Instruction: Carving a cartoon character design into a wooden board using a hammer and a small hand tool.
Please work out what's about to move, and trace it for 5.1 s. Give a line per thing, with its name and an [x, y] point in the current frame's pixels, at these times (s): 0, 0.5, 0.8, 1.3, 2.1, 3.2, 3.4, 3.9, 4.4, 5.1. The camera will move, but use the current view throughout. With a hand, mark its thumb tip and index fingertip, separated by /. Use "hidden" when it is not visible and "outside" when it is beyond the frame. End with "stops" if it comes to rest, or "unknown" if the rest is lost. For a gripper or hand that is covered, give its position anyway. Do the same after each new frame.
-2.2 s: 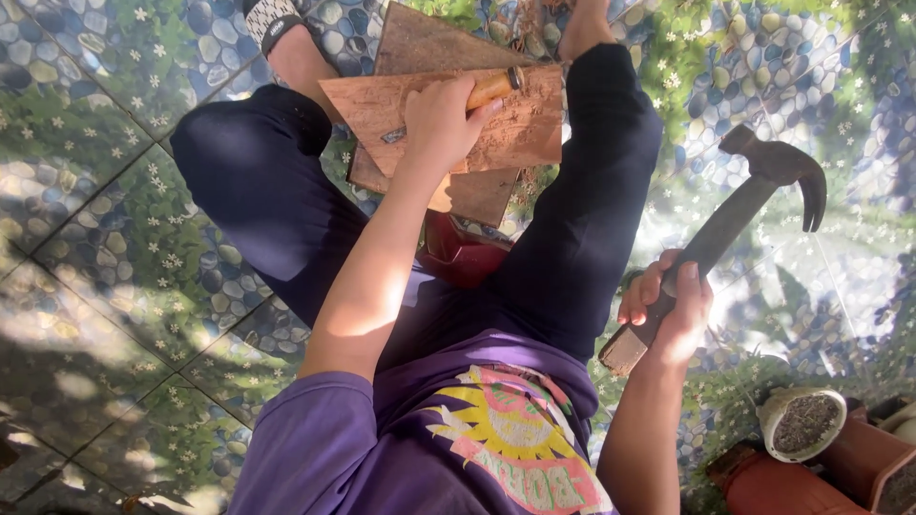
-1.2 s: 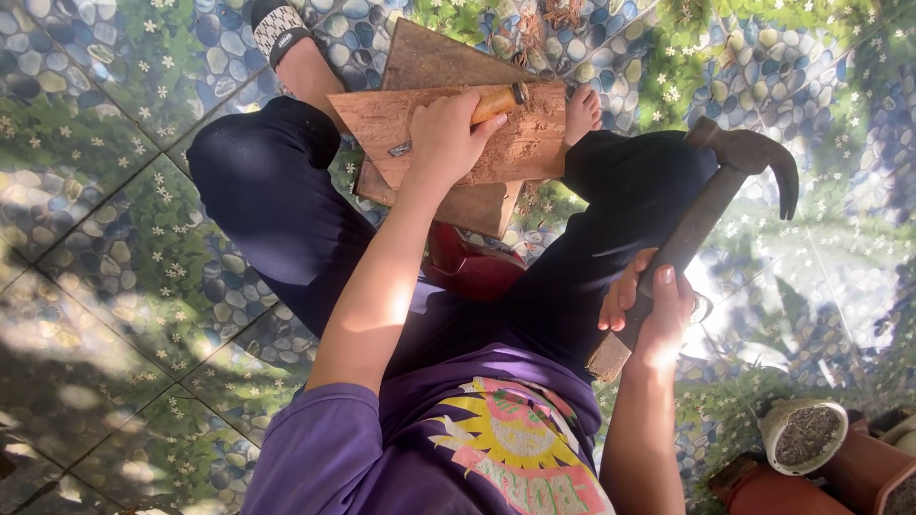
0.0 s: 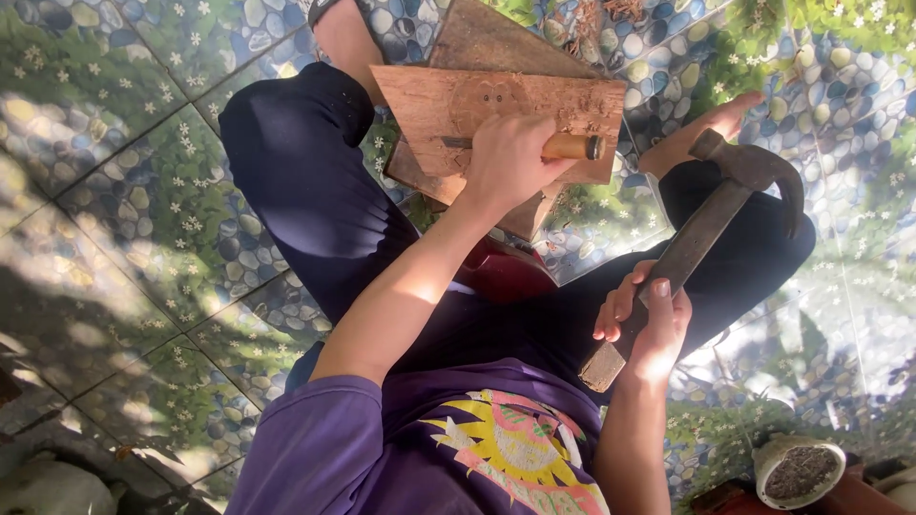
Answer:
claw hammer with wooden handle: [691, 246] [664, 240] [650, 242] [651, 239] [630, 243] [577, 240] [580, 240] [642, 241] [663, 242] [620, 241]
chisel with orange wooden handle: [527, 145] [507, 157] [513, 161] [508, 160] [500, 140] [476, 141] [476, 142] [493, 136] [536, 141] [516, 147]
reddish wooden board with cartoon carving: [505, 124] [502, 125] [503, 125] [502, 127] [500, 122] [476, 124] [471, 124] [471, 119] [515, 123] [511, 130]
left hand: [571, 162]/[539, 153] [550, 158]/[519, 166] [544, 160]/[523, 170] [534, 146]/[519, 168] [519, 126]/[528, 145] [501, 144]/[491, 150] [513, 144]/[497, 147] [514, 132]/[529, 84] [566, 152]/[583, 105] [543, 140]/[544, 146]
right hand: [664, 285]/[634, 281] [641, 285]/[610, 284] [623, 293]/[595, 292] [622, 289]/[597, 289] [588, 280]/[564, 295] [558, 275]/[536, 290] [558, 273]/[535, 286] [610, 268]/[587, 280] [632, 274]/[607, 281] [594, 277]/[571, 287]

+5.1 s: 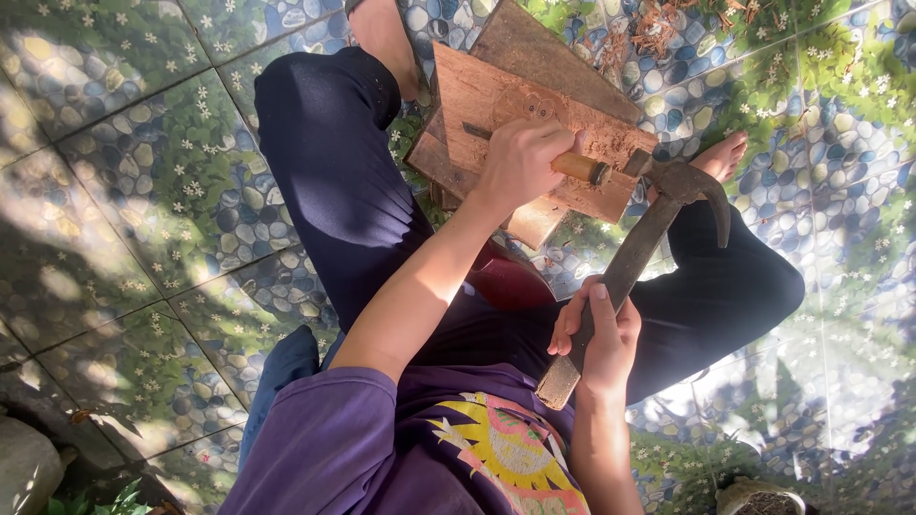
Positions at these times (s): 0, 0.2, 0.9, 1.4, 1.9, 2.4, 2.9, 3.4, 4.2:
claw hammer with wooden handle: [633, 256] [633, 265] [629, 266] [660, 273] [604, 262] [589, 260] [659, 274] [584, 251] [610, 253]
chisel with orange wooden handle: [540, 153] [542, 152] [532, 146] [525, 139] [518, 135] [501, 124] [501, 127] [489, 122] [481, 111]
reddish wooden board with cartoon carving: [537, 136] [542, 133] [534, 133] [530, 132] [523, 127] [512, 124] [511, 125] [503, 125] [495, 120]
left hand: [566, 151]/[567, 156] [573, 147]/[567, 158] [561, 130]/[560, 142] [544, 134]/[546, 144] [540, 126]/[538, 142] [518, 115]/[520, 134] [517, 119]/[523, 129] [505, 113]/[509, 128] [534, 89]/[536, 63]
right hand: [602, 288]/[578, 295] [590, 295]/[565, 299] [581, 289]/[558, 332] [615, 295]/[593, 301] [568, 290]/[552, 301] [559, 292]/[541, 303] [601, 295]/[584, 299] [560, 282]/[544, 295] [573, 284]/[558, 291]

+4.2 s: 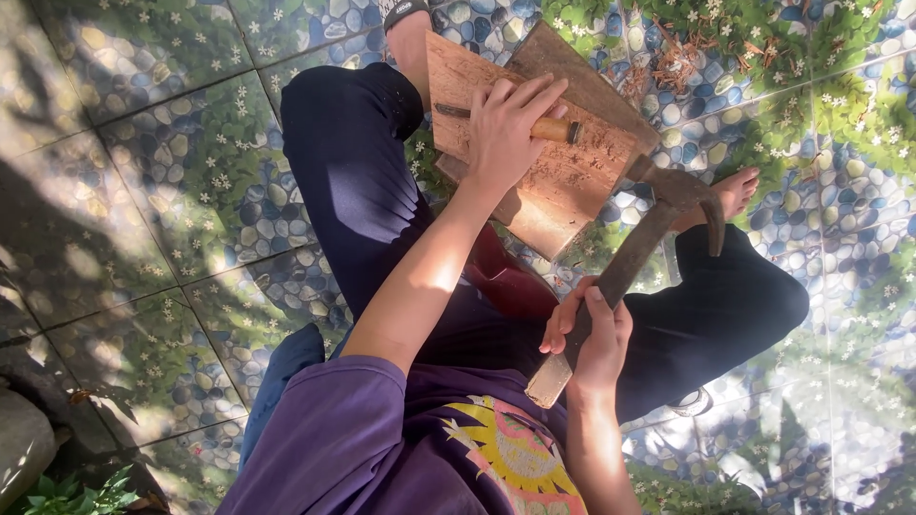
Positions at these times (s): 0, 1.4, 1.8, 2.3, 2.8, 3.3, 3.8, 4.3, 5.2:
claw hammer with wooden handle: [627, 262] [680, 272] [659, 280] [724, 330] [621, 268] [604, 266] [706, 292] [770, 313] [767, 317]
chisel with orange wooden handle: [510, 123] [556, 163] [553, 162] [556, 161] [545, 153] [538, 149] [567, 167] [570, 176] [402, 90]
reddish wooden board with cartoon carving: [522, 132] [562, 156] [562, 157] [563, 156] [552, 154] stops
left hand: [562, 106]/[566, 81] [586, 159]/[577, 170] [588, 151]/[572, 169] [584, 155]/[576, 169] [578, 153]/[564, 162] [571, 147]/[562, 151] [609, 166]/[597, 179] [607, 171]/[591, 190] [405, 45]/[408, 98]
right hand: [589, 289]/[574, 296] [639, 299]/[619, 301] [619, 309]/[601, 310] [674, 331]/[653, 325] [590, 297]/[572, 304] [571, 286]/[551, 294] [654, 313]/[636, 310] [745, 317]/[723, 319] [739, 321]/[718, 322]

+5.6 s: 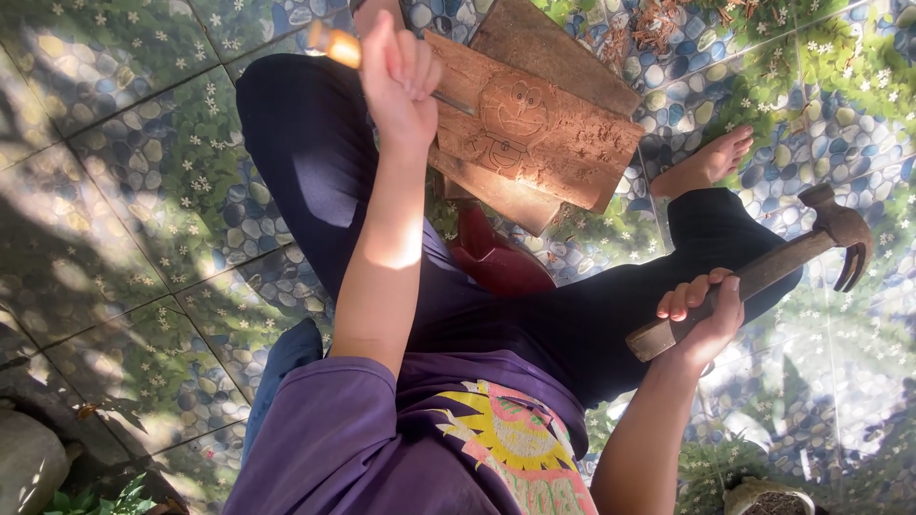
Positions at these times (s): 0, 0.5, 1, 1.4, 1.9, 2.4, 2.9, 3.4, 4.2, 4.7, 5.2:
claw hammer with wooden handle: [756, 278] [756, 273] [754, 268] [756, 264] [756, 263] [754, 256] [754, 256] [755, 261] [754, 253] stops
chisel with orange wooden handle: [386, 70] [410, 65] [436, 83] [435, 78] [448, 61] [531, 104] [511, 103] [402, 52] [447, 75] [441, 71] [435, 72]
left hand: [386, 20]/[396, 81] [434, 16]/[418, 72] [482, 82]/[467, 40] [486, 84]/[456, 53] [476, 29]/[464, 65] [567, 69]/[543, 121] [538, 70]/[516, 114] [418, 6]/[424, 52] [488, 30]/[459, 67] [455, 22]/[447, 67] [446, 26]/[437, 70]
right hand: [732, 280]/[709, 283] [729, 277]/[707, 282] [725, 275]/[704, 279] [724, 270]/[702, 273] [726, 271]/[702, 275] [718, 265]/[699, 269] [721, 266]/[700, 268] stops

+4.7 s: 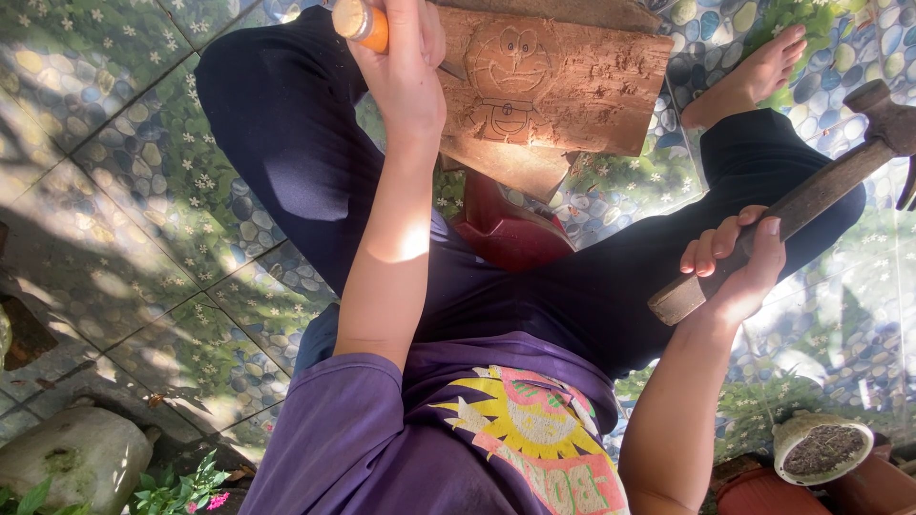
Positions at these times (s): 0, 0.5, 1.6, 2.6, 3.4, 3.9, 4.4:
claw hammer with wooden handle: [804, 202] [804, 203] [803, 202] [808, 205] [413, 245] [422, 249] [409, 254]
chisel with orange wooden handle: [399, 44] [395, 44] [388, 29] [405, 76] [408, 105] [410, 105] [415, 101]
left hand: outside/[407, 37] outside/[398, 41] outside/[393, 36] [407, 25]/[426, 87] [417, 56]/[428, 115] stops
right hand: [770, 223]/[741, 226] [771, 224]/[741, 227] [771, 224]/[741, 227] [774, 225]/[742, 226] [468, 291]/[481, 276] [479, 292]/[486, 272] [469, 291]/[482, 281]

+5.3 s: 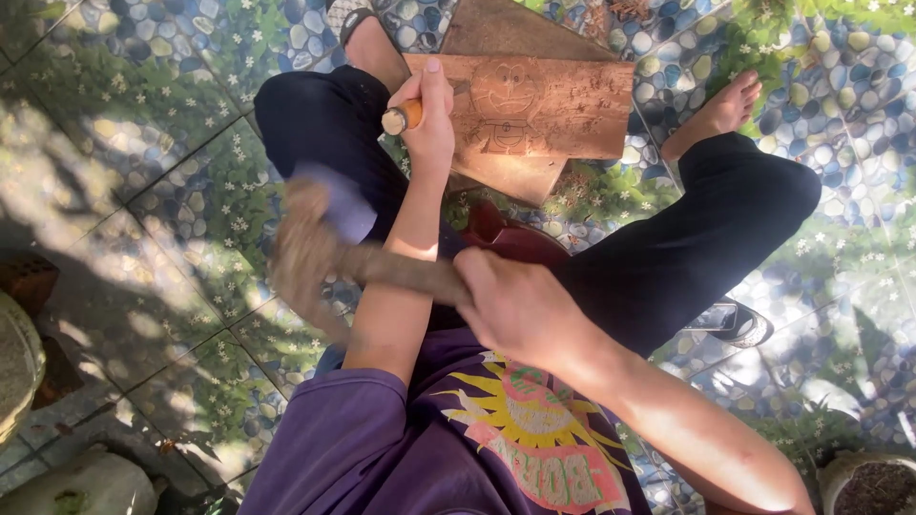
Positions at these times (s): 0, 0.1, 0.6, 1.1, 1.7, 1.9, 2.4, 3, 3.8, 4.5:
claw hammer with wooden handle: [401, 273] [446, 198] [407, 267] [630, 152] [686, 119] [679, 117] [671, 106] [668, 109] [645, 108] [454, 180]
chisel with orange wooden handle: [425, 104] [428, 104] [438, 105] [432, 76] [419, 63] [418, 68] [417, 71] [409, 76] [418, 85] [430, 82]
left hand: [433, 64]/[434, 114] [434, 59]/[436, 115] [449, 67]/[435, 115] [448, 32]/[443, 85] [435, 19]/[429, 79] [431, 23]/[428, 85] [426, 27]/[428, 86] [412, 34]/[419, 90] [427, 42]/[432, 94] [436, 37]/[435, 97]
right hand: [459, 294]/[472, 286] [479, 251]/[495, 232] [470, 298]/[478, 282] [594, 191]/[602, 210] [654, 129]/[650, 130] [644, 132]/[640, 130] [637, 123]/[635, 126] [636, 122]/[634, 123] [598, 153]/[608, 150] [492, 233]/[500, 212]

